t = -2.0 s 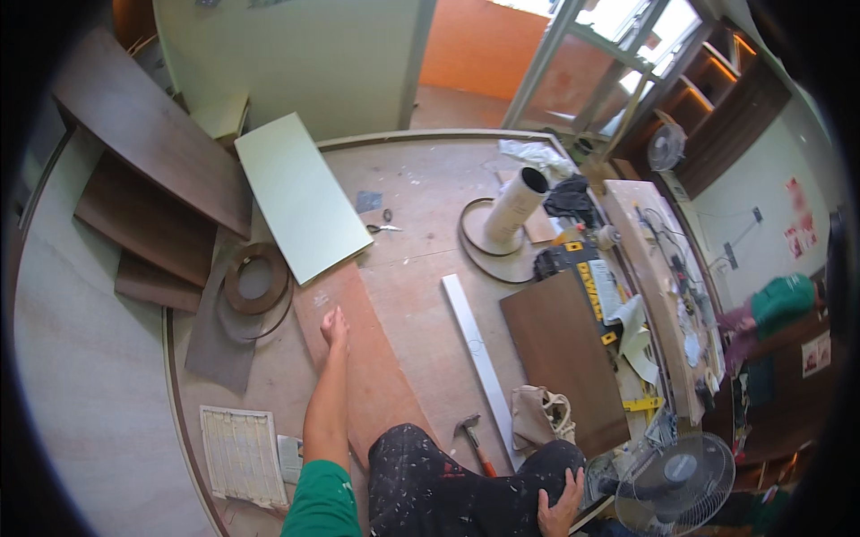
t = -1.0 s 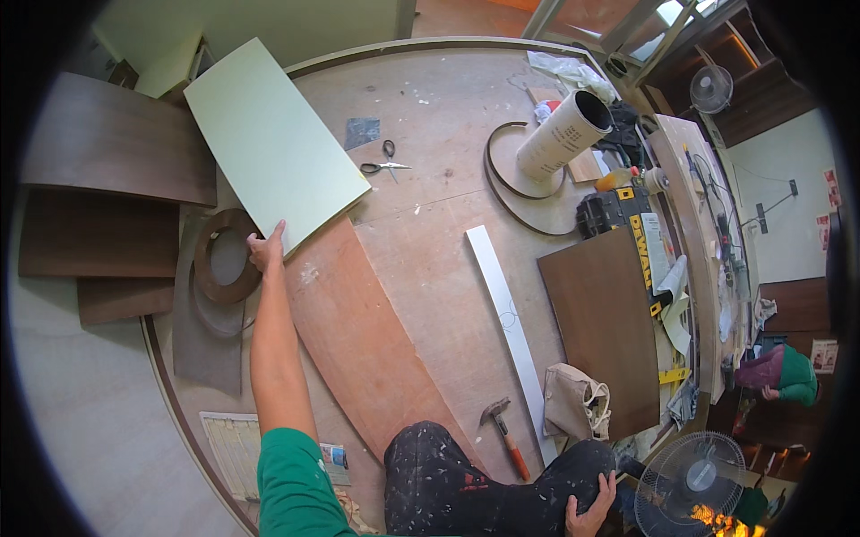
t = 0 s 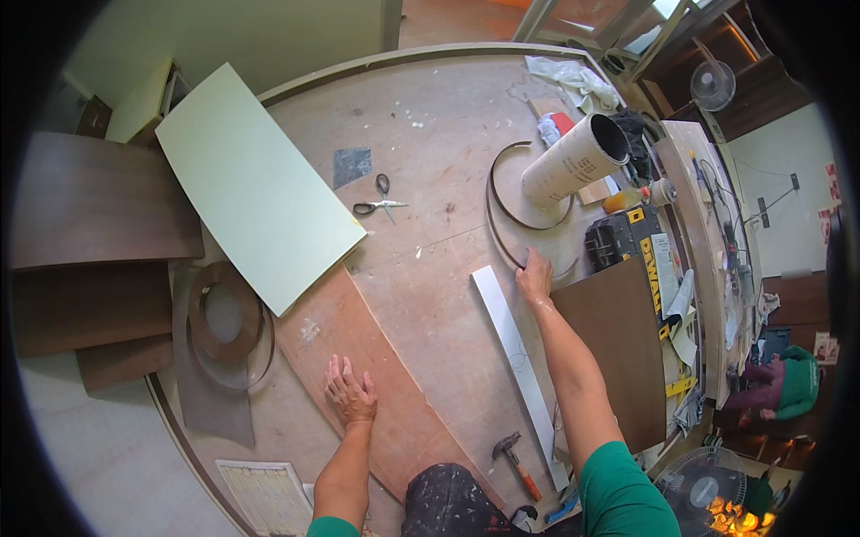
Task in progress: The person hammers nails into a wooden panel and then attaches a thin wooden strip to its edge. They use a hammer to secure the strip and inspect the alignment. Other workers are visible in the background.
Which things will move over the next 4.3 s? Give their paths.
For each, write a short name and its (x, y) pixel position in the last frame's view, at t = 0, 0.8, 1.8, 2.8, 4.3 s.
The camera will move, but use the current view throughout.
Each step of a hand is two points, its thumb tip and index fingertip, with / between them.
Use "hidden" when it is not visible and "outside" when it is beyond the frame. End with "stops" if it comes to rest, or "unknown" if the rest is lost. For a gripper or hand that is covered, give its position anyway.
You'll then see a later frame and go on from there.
thin brown edge banding strip: (503, 250) (511, 237) outside outside outside
left hand: (364, 375)/(345, 358) (363, 368)/(342, 352) outside (472, 472)/(478, 466) (340, 227)/(346, 217)
right hand: (519, 268)/(528, 247) (525, 267)/(530, 255) outside outside outside

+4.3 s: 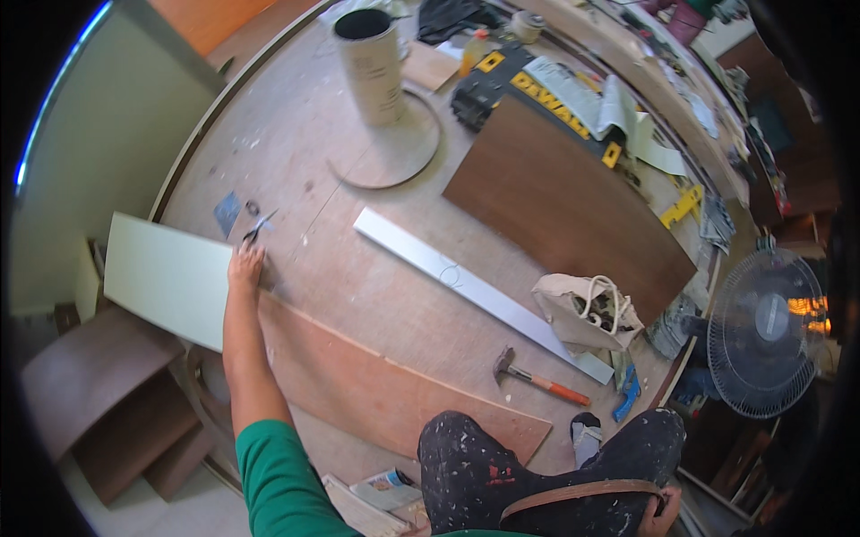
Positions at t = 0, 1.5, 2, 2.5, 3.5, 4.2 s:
wooden panel with one pale face and one brown face: (171, 278) (99, 302) (316, 477) (307, 511) (459, 445) (358, 317)
thin brown edge banding strip: (591, 489) (574, 459) (748, 489) hidden (740, 510) (709, 443)
right hand: (652, 495)/(659, 487) (657, 462)/(655, 465) (727, 529)/(728, 519) outside outside (635, 524)/(635, 509)

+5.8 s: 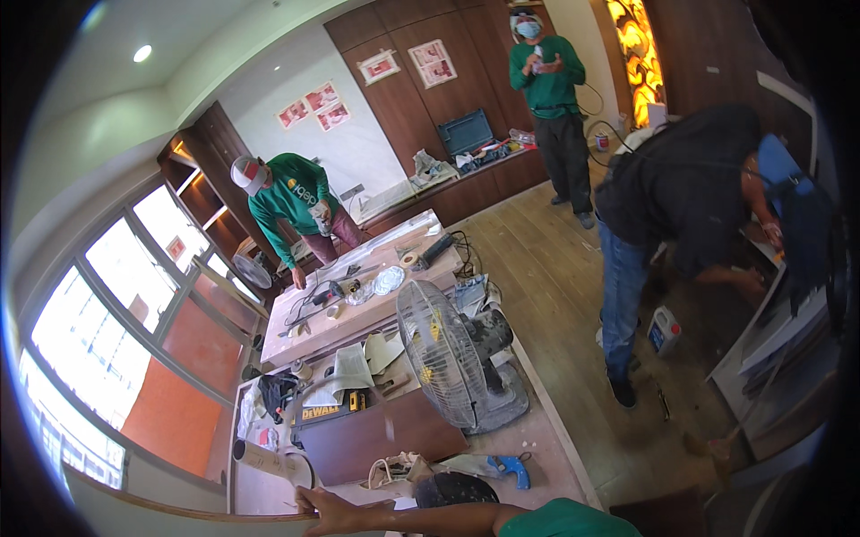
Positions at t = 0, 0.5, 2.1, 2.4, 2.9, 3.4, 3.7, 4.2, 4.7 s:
wooden panel with one pale face and one brown face: (181, 524) outside outside outside outside outside stops
thin brown edge banding strip: (344, 462) (321, 440) (349, 494) (353, 494) (348, 488) (323, 493) (307, 516) outside outside
right hand: outside/(308, 504) (345, 524)/(332, 504) outside outside outside/(388, 536) outside outside outside outside/(409, 531)

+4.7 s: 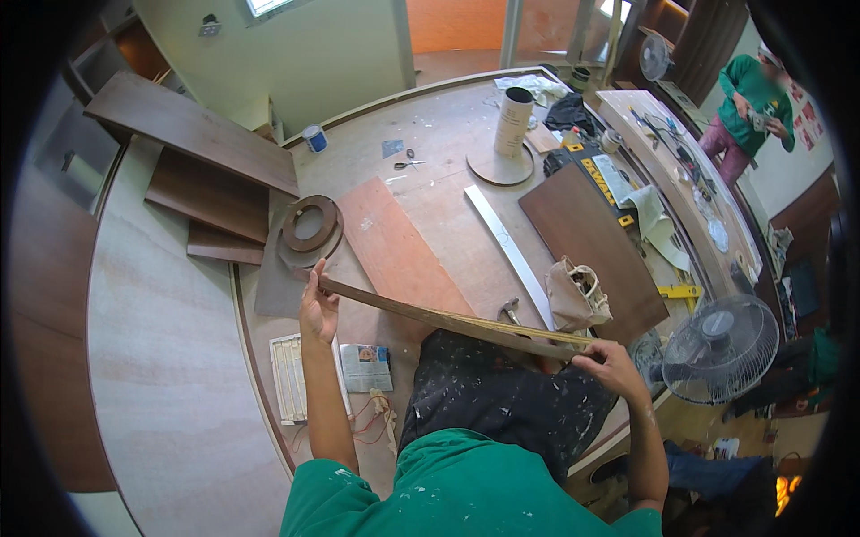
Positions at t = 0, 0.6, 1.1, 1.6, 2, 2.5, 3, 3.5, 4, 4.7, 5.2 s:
thin brown edge banding strip: (450, 324) (498, 327) (496, 323) (492, 322) (486, 314) (491, 324) (491, 324) (490, 324) (491, 321) (487, 321) (481, 313)
left hand: (310, 274)/(320, 261) (330, 294)/(330, 282) (343, 281)/(339, 274) (339, 282)/(336, 275) (325, 266)/(325, 255) (335, 279)/(335, 272) (337, 282)/(335, 275) (339, 285)/(337, 279) (340, 282)/(339, 277) (342, 284)/(339, 278) (351, 281)/(349, 274)
right hand: (574, 362)/(583, 361) (618, 342)/(624, 335) (610, 339)/(613, 332) (609, 340)/(614, 334) (615, 340)/(619, 335) (610, 340)/(616, 335) (608, 341)/(614, 336) (607, 344)/(610, 337) (608, 349)/(609, 337) (607, 350)/(606, 336) (530, 333)/(534, 311)

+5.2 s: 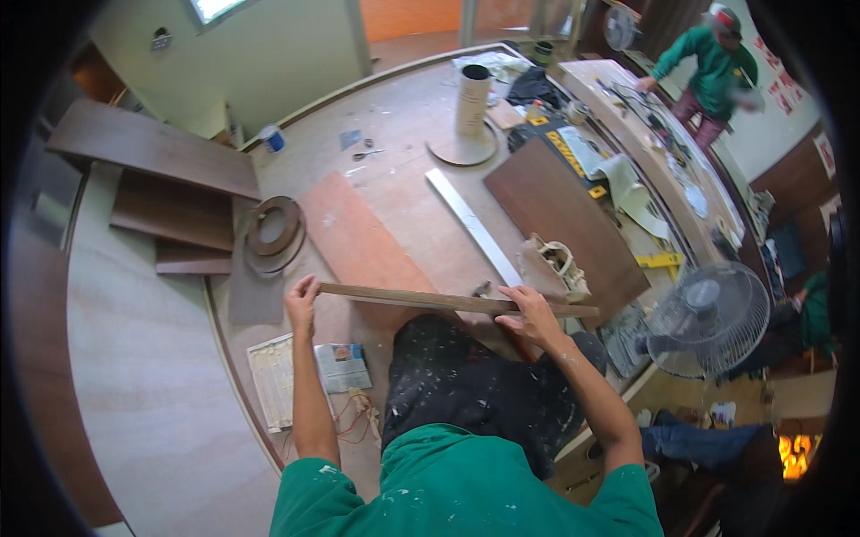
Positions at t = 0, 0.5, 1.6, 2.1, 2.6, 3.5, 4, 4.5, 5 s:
wooden panel with one pale face and one brown face: (454, 309) (444, 311) (441, 312) (441, 312) (431, 313) (429, 313) (434, 317) (444, 305) (445, 309)
thin brown edge banding strip: (450, 302) (438, 304) (434, 306) (433, 307) (419, 310) (415, 315) (417, 320) (436, 305) (436, 308)
left hand: (316, 281)/(313, 274) (318, 283)/(315, 275) (320, 285)/(301, 284) (320, 286)/(299, 286) (337, 299)/(325, 293) (330, 306)/(323, 304) (325, 310)/(319, 303) (380, 301)/(369, 274) (396, 313)/(395, 297)
right hand: (503, 319)/(505, 295) (496, 316)/(496, 304) (497, 318)/(498, 306) (498, 319)/(499, 306) (502, 324)/(501, 310) (432, 347)/(417, 315) (434, 344)/(416, 320) (428, 326)/(415, 298) (430, 316)/(429, 300)

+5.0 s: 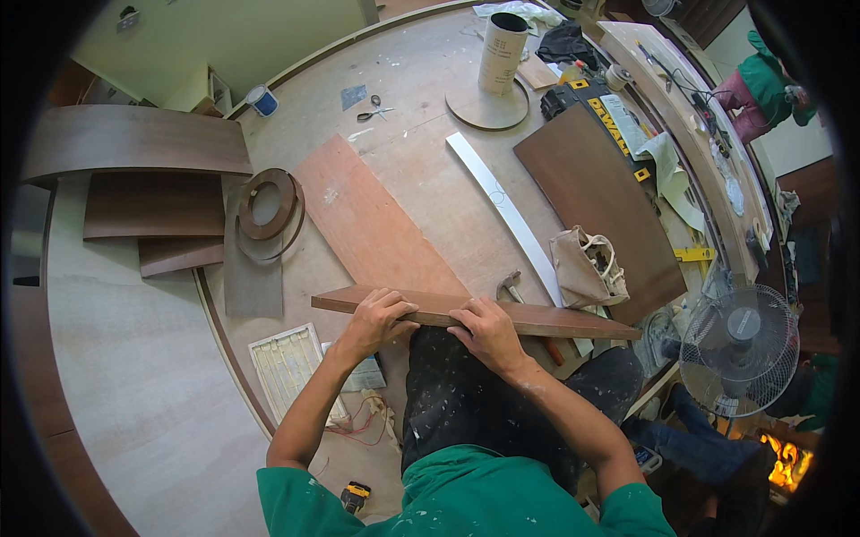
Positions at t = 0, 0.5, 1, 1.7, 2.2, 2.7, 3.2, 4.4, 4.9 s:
wooden panel with one pale face and one brown face: (470, 311) (479, 311) (483, 313) (482, 314) (478, 313) (474, 312) (470, 314) (488, 315) (508, 318)
thin brown edge banding strip: (464, 322) (474, 321) (481, 323) (476, 331) (473, 332) (467, 331) (461, 330) (483, 335) (507, 336)
left hand: (415, 326)/(414, 308) (412, 322)/(412, 305) (448, 330)/(451, 311) (438, 338)/(436, 316) (420, 335)/(421, 315) (426, 334)/(423, 319) (425, 336)/(422, 317) (371, 334)/(363, 309) (399, 340)/(398, 315)
right hand: (455, 331)/(455, 314) (457, 330)/(459, 311) (493, 334)/(496, 318) (492, 343)/(497, 326) (453, 343)/(455, 324) (447, 340)/(452, 326) (449, 339)/(451, 321) (429, 337)/(432, 320) (603, 355)/(608, 335)

